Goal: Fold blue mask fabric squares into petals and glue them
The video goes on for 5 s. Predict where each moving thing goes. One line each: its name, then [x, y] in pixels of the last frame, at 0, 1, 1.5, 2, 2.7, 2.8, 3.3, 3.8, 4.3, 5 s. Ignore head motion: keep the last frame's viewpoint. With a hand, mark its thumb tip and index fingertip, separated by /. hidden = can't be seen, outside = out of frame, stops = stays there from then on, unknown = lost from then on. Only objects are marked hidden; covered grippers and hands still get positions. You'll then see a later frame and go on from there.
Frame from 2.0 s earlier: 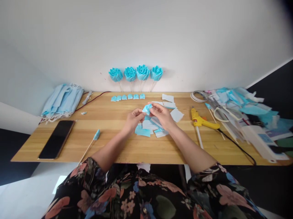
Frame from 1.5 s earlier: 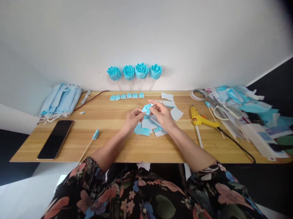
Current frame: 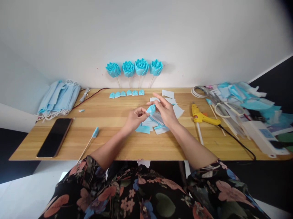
folded blue mask fabric petal: [151, 109] [147, 107] [147, 106] [147, 108] [149, 108] [149, 109] [150, 110] [147, 105] [146, 106] [150, 109]
left hand: [152, 114]/[146, 116] [146, 111]/[143, 113] [147, 111]/[143, 113] [147, 111]/[143, 113] [151, 113]/[144, 115] [151, 113]/[145, 115] [152, 114]/[146, 115] [147, 109]/[144, 111] [147, 108]/[142, 113] [152, 113]/[144, 118]
right hand: [154, 100]/[151, 94] [150, 106]/[149, 95] [149, 106]/[147, 96] [151, 103]/[150, 95] [149, 107]/[148, 96] [151, 103]/[148, 96] [153, 102]/[152, 93] [150, 105]/[150, 95] [150, 104]/[149, 98] [148, 108]/[146, 98]

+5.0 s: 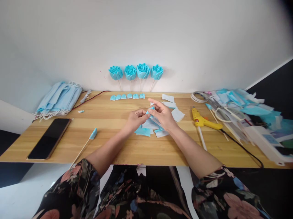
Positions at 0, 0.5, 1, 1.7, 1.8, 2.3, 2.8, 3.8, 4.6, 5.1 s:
folded blue mask fabric petal: [151, 111] [153, 111] [151, 112] [147, 107] [147, 106] [148, 108] [151, 109] [146, 106] [148, 109] [150, 112]
left hand: [153, 114]/[145, 119] [153, 113]/[149, 118] [154, 115]/[147, 118] [149, 111]/[144, 118] [149, 111]/[144, 117] [150, 113]/[144, 117] [153, 116]/[145, 120] [148, 110]/[144, 115] [150, 114]/[145, 118] [152, 115]/[146, 119]
right hand: [149, 109]/[147, 100] [153, 105]/[152, 100] [154, 103]/[152, 99] [150, 107]/[149, 101] [151, 105]/[149, 102] [149, 108]/[148, 101] [147, 110]/[147, 99] [148, 109]/[147, 100] [150, 107]/[150, 100] [152, 105]/[152, 100]

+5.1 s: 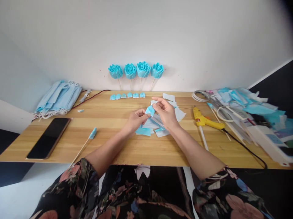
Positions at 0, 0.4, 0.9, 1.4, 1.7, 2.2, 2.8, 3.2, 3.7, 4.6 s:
folded blue mask fabric petal: [150, 111] [150, 109] [150, 111] [151, 109] [147, 106] [147, 107] [148, 108] [149, 110] [152, 109] [162, 92]
left hand: [152, 115]/[146, 118] [153, 114]/[145, 119] [154, 116]/[146, 119] [154, 114]/[147, 117] [150, 111]/[144, 116] [150, 111]/[144, 117] [152, 113]/[145, 118] [153, 114]/[146, 118] [154, 115]/[147, 118] [136, 101]/[137, 107]
right hand: [152, 103]/[152, 98] [147, 110]/[146, 100] [151, 104]/[149, 99] [158, 99]/[151, 97] [147, 108]/[147, 100] [150, 105]/[148, 99] [148, 107]/[148, 98] [151, 105]/[148, 97] [157, 100]/[155, 94] [164, 96]/[163, 97]

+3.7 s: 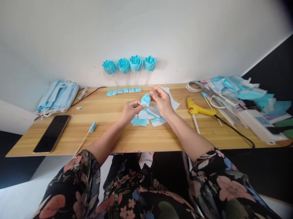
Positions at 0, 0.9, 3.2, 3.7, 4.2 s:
folded blue mask fabric petal: [146, 100] [155, 84] [150, 86] [126, 83] [126, 88]
left hand: [148, 105]/[142, 109] [132, 94]/[133, 100] unknown
right hand: [150, 91]/[148, 86] [157, 87]/[157, 89] [152, 88]/[151, 91] [131, 83]/[131, 88] [128, 89]/[130, 92]

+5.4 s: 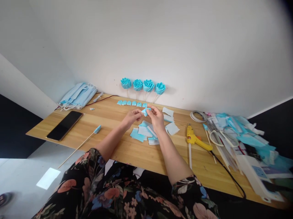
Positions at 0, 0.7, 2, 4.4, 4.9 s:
folded blue mask fabric petal: [146, 112] [145, 111] [143, 109] [138, 107] [138, 106]
left hand: [144, 113]/[141, 116] [143, 111]/[141, 113] [144, 112]/[140, 116] [138, 110]/[135, 115] [138, 110]/[134, 115]

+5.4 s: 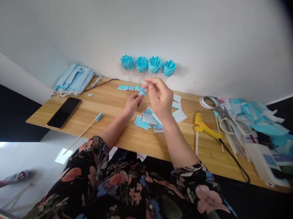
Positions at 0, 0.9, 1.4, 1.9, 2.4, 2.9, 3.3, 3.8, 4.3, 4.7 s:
folded blue mask fabric petal: [142, 92] [149, 95] [155, 98] [153, 98] stops
left hand: [143, 95]/[140, 100] [151, 100]/[146, 102] [149, 97]/[147, 97] [150, 99]/[146, 100] [151, 102]/[146, 103] [147, 100]/[145, 103] [146, 96]/[147, 100] [148, 99]/[146, 102] [144, 93]/[144, 99] [150, 101]/[146, 101]
right hand: [150, 83]/[142, 80] [153, 94]/[153, 89] [150, 97]/[152, 89] [149, 98]/[150, 90] [151, 101]/[150, 91] [148, 98]/[148, 92] stops

